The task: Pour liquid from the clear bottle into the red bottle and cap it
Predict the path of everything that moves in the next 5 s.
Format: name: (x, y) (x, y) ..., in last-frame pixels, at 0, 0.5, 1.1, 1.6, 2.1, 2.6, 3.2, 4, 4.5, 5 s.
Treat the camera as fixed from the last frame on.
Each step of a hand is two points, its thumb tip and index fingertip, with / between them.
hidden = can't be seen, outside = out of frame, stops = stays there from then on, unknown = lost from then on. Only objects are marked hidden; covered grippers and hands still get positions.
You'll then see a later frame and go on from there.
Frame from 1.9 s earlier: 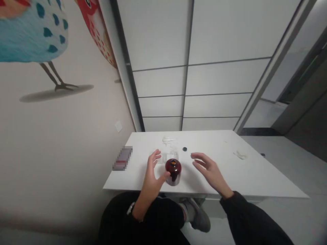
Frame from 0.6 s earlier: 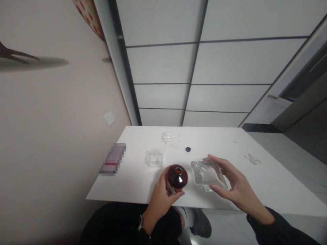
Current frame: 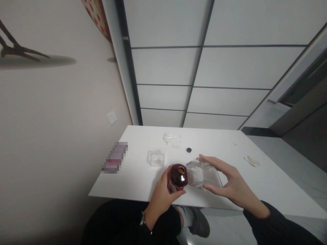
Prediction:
right hand: (202, 182)/(199, 158) (199, 180)/(196, 160) (199, 179)/(195, 159) (200, 179)/(195, 158) (200, 179)/(195, 159) (200, 179)/(195, 158) (200, 179)/(193, 158) stops

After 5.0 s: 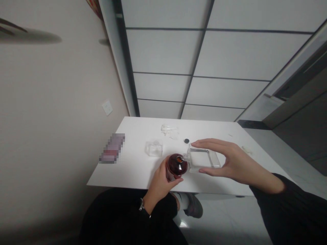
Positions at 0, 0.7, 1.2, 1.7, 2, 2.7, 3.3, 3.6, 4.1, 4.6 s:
clear square glass bottle: (202, 159) (202, 159) (202, 158) (202, 158) (202, 158) (200, 158) (199, 157) (199, 157) (198, 157) (196, 156)
right hand: (198, 167)/(191, 146) (199, 167)/(190, 147) (198, 166)/(189, 146) (198, 165)/(188, 145) (198, 164)/(188, 146) (196, 165)/(186, 146) (195, 165)/(184, 146) (195, 165)/(183, 146) stops

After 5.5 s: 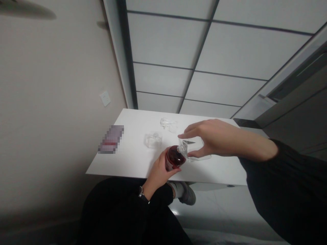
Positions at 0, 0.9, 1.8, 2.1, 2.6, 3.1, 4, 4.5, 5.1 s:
right hand: (189, 151)/(179, 139) (183, 153)/(175, 137) stops

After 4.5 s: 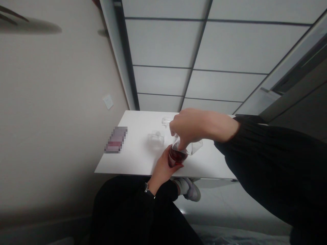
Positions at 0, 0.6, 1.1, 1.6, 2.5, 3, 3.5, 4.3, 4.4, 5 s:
clear square glass bottle: (188, 142) (188, 141) (194, 142) (197, 137) (169, 139) stops
small black bottle cap: hidden hidden hidden (186, 132) (186, 132) (186, 132) (190, 136) (179, 146) stops
right hand: (182, 148)/(176, 140) (182, 148)/(177, 139) (189, 149)/(178, 134) (197, 142)/(196, 123) (170, 145)/(170, 132) (186, 135)/(185, 128) (188, 138)/(186, 134) (178, 150)/(179, 147) (178, 149)/(182, 146) (176, 149)/(175, 145)

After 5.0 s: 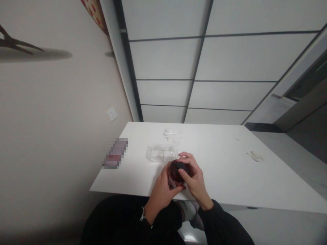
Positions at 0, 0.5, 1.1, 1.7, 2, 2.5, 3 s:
dark red round bottle: (177, 174) (178, 173) (178, 175) (195, 154) (198, 150) (199, 150) (200, 153)
small black bottle cap: (181, 165) (181, 166) (181, 167) (204, 146) (205, 141) stops
left hand: (182, 186)/(173, 162) (182, 187)/(173, 162) (181, 187)/(174, 162) (185, 194)/(176, 164) (186, 192)/(178, 166) (185, 191)/(183, 173) (182, 198)/(183, 186)
right hand: (177, 169)/(176, 163) (180, 166)/(174, 164) (175, 171)/(173, 167) (197, 145)/(198, 142) (200, 139)/(200, 138) (199, 143)/(203, 139) (205, 150)/(208, 143)

